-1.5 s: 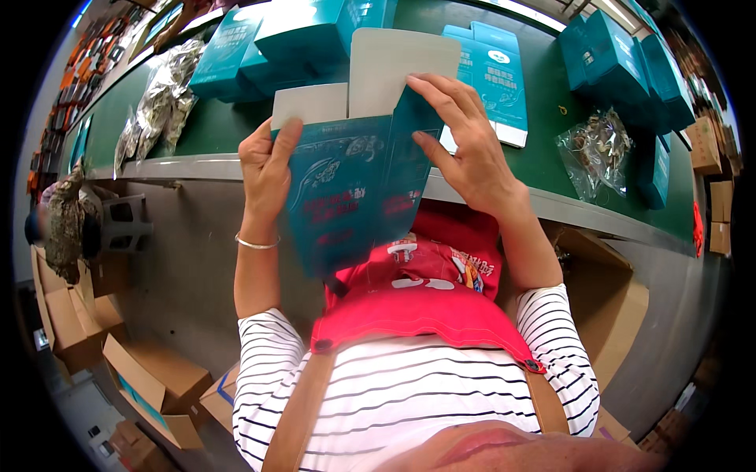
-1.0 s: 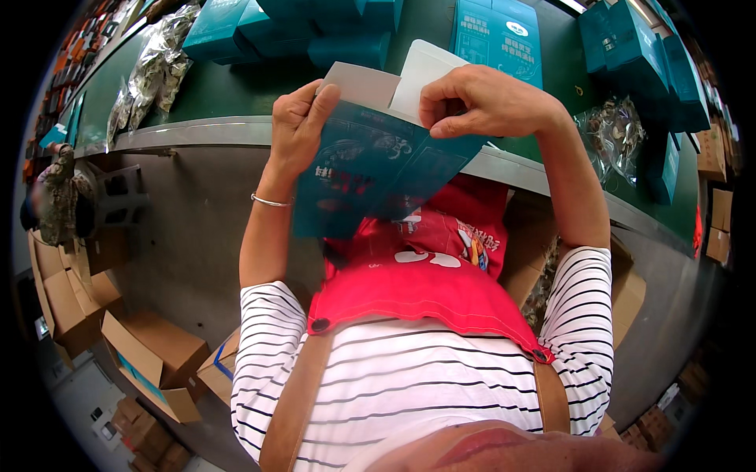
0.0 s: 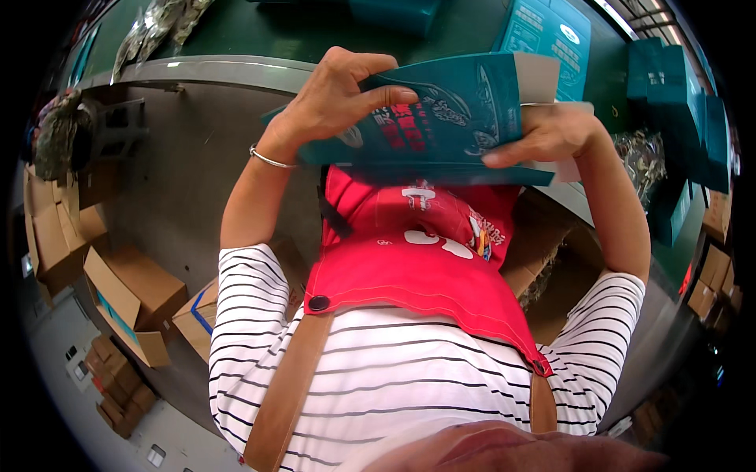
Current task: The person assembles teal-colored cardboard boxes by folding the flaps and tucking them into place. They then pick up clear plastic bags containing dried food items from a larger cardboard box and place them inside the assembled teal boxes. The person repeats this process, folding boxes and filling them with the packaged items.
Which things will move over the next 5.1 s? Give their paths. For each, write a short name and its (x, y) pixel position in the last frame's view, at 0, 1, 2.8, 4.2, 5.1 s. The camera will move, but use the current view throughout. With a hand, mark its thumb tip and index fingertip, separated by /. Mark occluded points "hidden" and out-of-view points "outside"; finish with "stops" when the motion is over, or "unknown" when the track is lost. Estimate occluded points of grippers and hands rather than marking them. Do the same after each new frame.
teal cardboard box: (419, 122) (403, 150) (426, 90) (433, 104) (542, 155)
left hand: (409, 98)/(393, 89) (407, 195)/(438, 134) (363, 101)/(375, 98) (379, 123)/(385, 111) (485, 125)/(487, 119)
right hand: (485, 162)/(485, 145) (504, 144)/(455, 141) (488, 82)/(470, 71) (471, 132)/(474, 109) (571, 198)/(583, 173)

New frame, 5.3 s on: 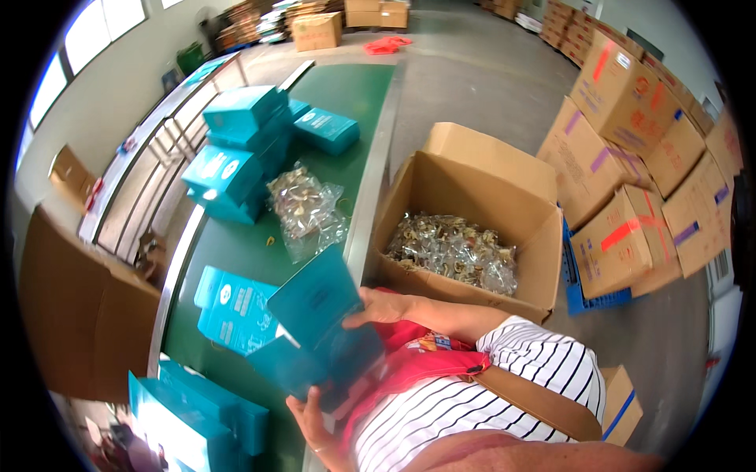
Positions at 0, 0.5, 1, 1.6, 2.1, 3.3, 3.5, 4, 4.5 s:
teal cardboard box: (321, 339) (303, 361) (306, 365) (293, 388) (297, 385) (294, 393) stops
left hand: (313, 388)/(304, 380) (287, 408)/(282, 405) (290, 392)/(239, 393) (291, 402)/(240, 415) (287, 405)/(269, 401) (283, 418)/(284, 412) stops
right hand: (343, 327)/(324, 316) (328, 346)/(320, 349) (317, 342)/(303, 342) (306, 387)/(269, 350) (305, 373)/(277, 359) (293, 376)/(285, 382) stops

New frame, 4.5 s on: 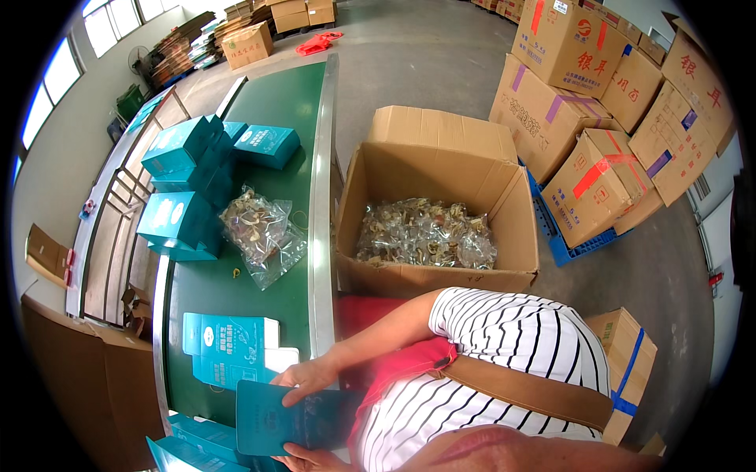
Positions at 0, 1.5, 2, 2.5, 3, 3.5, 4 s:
teal cardboard box: (293, 420) (294, 422) (294, 423) (294, 423) (306, 427) (301, 447) (311, 451)
left hand: (289, 444)/(288, 437) (291, 446)/(285, 440) (291, 446)/(284, 441) (290, 446)/(281, 441) (301, 453)/(300, 448) outside/(292, 462) outside
right hand: (289, 407)/(283, 409) (289, 408)/(278, 407) (288, 409)/(280, 410) (287, 408)/(282, 412) (305, 413)/(277, 392) (281, 422)/(252, 406) (307, 434)/(275, 434)

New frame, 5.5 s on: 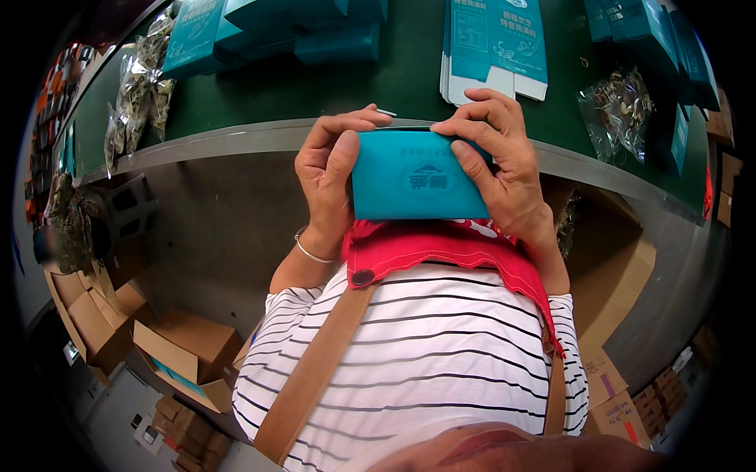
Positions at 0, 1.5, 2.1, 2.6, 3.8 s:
teal cardboard box: (416, 175) (396, 88) (372, 79) (439, 81) (163, 33)
left hand: (359, 138)/(364, 115) (340, 114)/(278, 53) (265, 104)/(279, 78) (345, 125)/(362, 107) (147, 77)/(173, 76)
right hand: (455, 147)/(443, 130) (563, 95)/(539, 54) (507, 126)/(533, 113) (471, 148)/(496, 102) (475, 134)/(484, 105)

